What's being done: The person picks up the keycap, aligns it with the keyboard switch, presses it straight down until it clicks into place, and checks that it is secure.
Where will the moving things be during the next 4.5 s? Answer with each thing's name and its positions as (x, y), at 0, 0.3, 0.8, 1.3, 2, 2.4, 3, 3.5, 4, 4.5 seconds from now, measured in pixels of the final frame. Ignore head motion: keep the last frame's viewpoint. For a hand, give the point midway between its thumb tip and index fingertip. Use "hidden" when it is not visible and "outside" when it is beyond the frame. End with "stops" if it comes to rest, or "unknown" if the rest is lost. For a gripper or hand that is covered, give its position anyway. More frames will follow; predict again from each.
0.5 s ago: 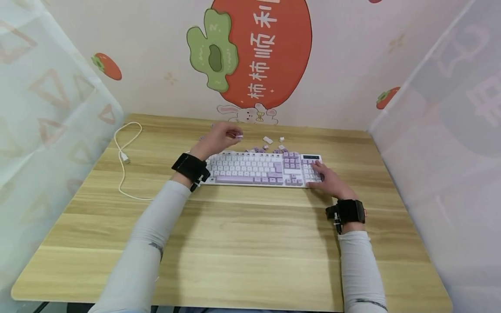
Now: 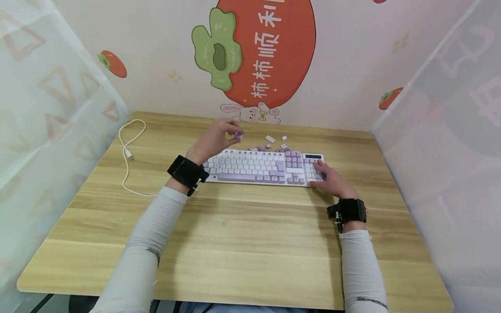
purple keycap: (239, 136) (226, 139) (207, 157) (203, 165) (197, 172) stops
left hand: (239, 138) (227, 142) (207, 158) (206, 168) (198, 175) stops

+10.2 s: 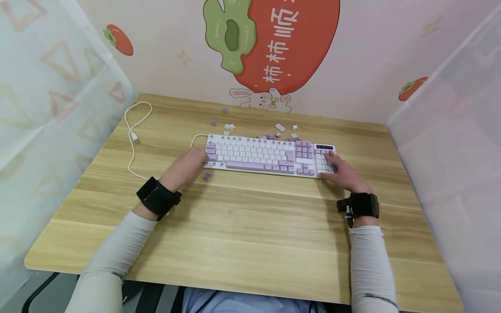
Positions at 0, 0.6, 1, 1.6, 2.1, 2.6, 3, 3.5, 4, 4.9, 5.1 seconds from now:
purple keycap: (207, 177) (207, 177) (211, 164) (212, 157) (207, 159) (207, 161) stops
left hand: (200, 164) (204, 180) (209, 167) (210, 159) (204, 161) (203, 162) (200, 162) (201, 162) (201, 162) (200, 168) (200, 168)

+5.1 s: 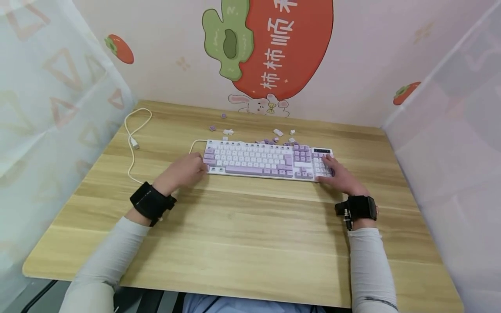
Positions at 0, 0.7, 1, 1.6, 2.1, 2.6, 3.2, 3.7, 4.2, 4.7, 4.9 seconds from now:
purple keycap: (268, 142) (268, 142) (268, 142) (272, 141) (268, 137) (262, 131) (252, 135) (231, 143) (226, 150) (223, 150) (221, 155)
left hand: (200, 172) (253, 135) (270, 139) (271, 142) (266, 139) (261, 131) (253, 138) (231, 148) (226, 153) (224, 153) (220, 159)

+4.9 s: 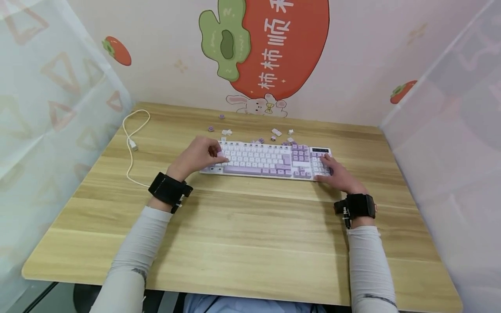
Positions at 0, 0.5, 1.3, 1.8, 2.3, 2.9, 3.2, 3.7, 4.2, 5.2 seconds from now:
purple keycap: (220, 155) (215, 158) (215, 159) (217, 163) (219, 167) (217, 168) (216, 167) (216, 168) hidden hidden
left hand: (219, 160) (217, 161) (214, 163) (216, 165) (218, 170) (216, 170) (214, 170) (208, 166) (214, 162) (218, 165)

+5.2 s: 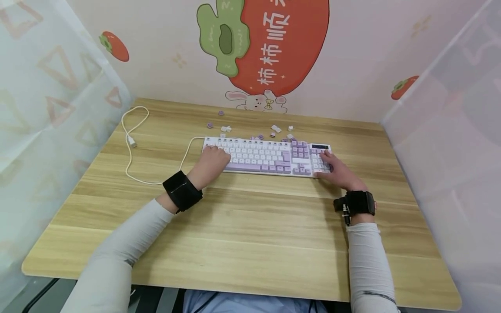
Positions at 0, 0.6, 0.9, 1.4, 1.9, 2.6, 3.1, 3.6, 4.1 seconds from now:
white keycap: (223, 128) (223, 128) (223, 128) (223, 128) (222, 125) (221, 124) (218, 129) (211, 128) (211, 133)
left hand: (217, 162) (215, 163) (219, 134) (220, 126) (218, 126) (220, 126) (219, 131) (212, 129) (209, 134)

